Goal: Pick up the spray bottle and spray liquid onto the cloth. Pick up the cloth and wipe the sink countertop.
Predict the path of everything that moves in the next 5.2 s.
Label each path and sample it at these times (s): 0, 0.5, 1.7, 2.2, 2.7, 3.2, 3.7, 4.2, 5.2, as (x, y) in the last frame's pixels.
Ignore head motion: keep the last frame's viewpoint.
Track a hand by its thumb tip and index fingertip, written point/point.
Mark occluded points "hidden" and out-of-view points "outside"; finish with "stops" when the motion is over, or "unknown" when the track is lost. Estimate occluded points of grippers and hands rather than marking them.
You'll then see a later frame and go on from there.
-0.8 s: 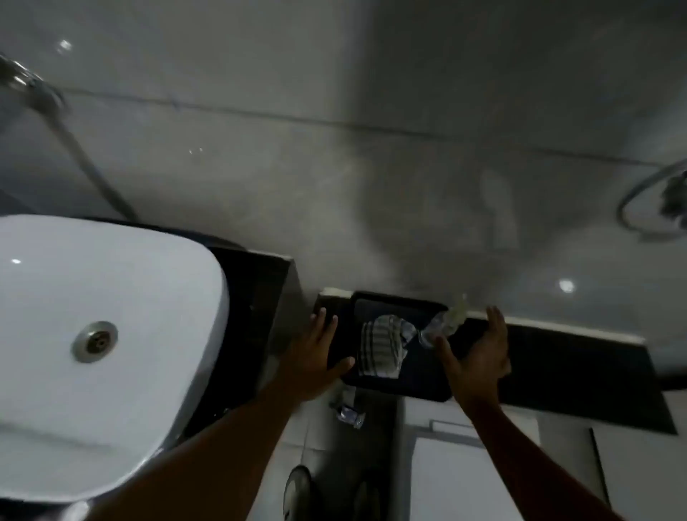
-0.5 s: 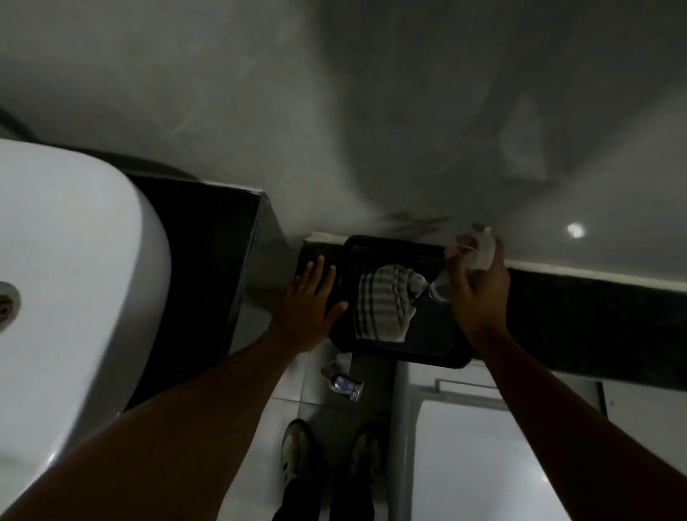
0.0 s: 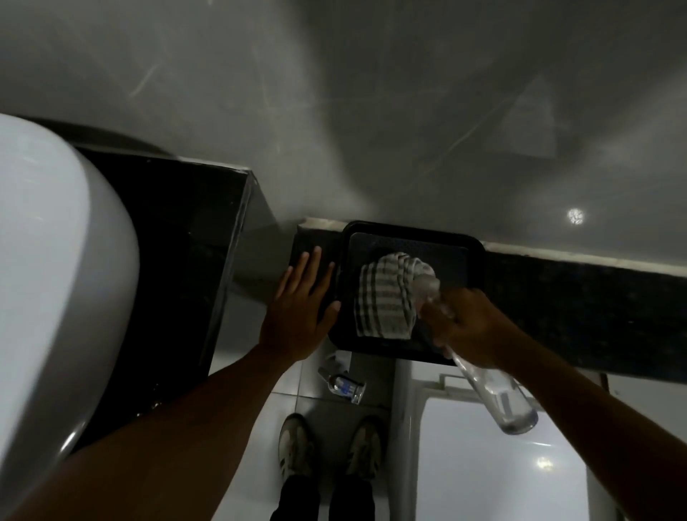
clear spray bottle: (481, 373) (469, 367) (479, 266) stops
checked cloth: (389, 295) (389, 295) (389, 295) (355, 270) (150, 350) (84, 509) outside (139, 419) outside
left hand: (336, 296)/(329, 264) (336, 297)/(330, 263) (343, 313)/(343, 269) (362, 333)/(356, 291) outside outside outside outside outside
right hand: (418, 301)/(426, 325) (418, 286)/(427, 313) (384, 329)/(425, 305) (357, 300)/(366, 264) (126, 405)/(146, 330) outside/(96, 493) outside (133, 451)/(120, 387) outside

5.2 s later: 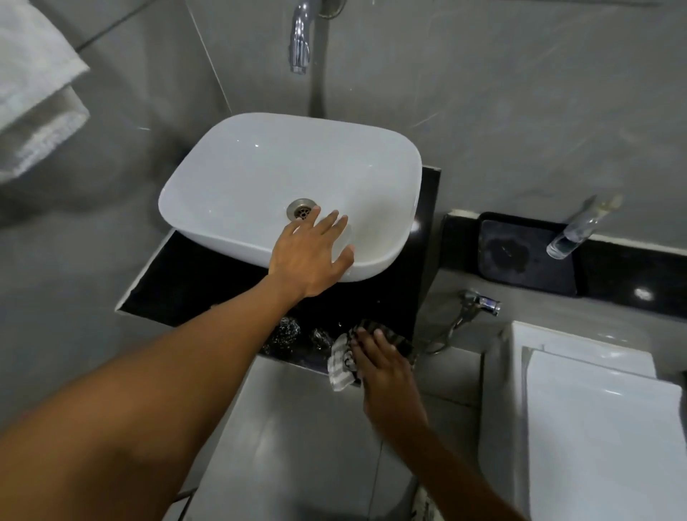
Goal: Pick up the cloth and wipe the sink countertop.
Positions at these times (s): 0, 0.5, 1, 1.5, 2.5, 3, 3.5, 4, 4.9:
checked cloth: (356, 353) (363, 354) (173, 300) (273, 327) (189, 307) (302, 352) (243, 312) (349, 346) (384, 317)
left hand: (349, 246)/(340, 218) (416, 382)/(404, 342) (195, 293)/(181, 274) (299, 339)/(302, 321) (211, 303)/(202, 287) (325, 362)/(333, 344) (270, 309)/(271, 301) (380, 359)/(383, 337) (380, 341)/(384, 300)
right hand: (368, 392)/(354, 355) (391, 191)/(441, 185) (373, 196)/(427, 183) (376, 195)/(423, 188) (404, 200)/(443, 196) (377, 194)/(422, 187) (380, 195)/(425, 188) (380, 196)/(425, 187) (397, 361)/(400, 321)

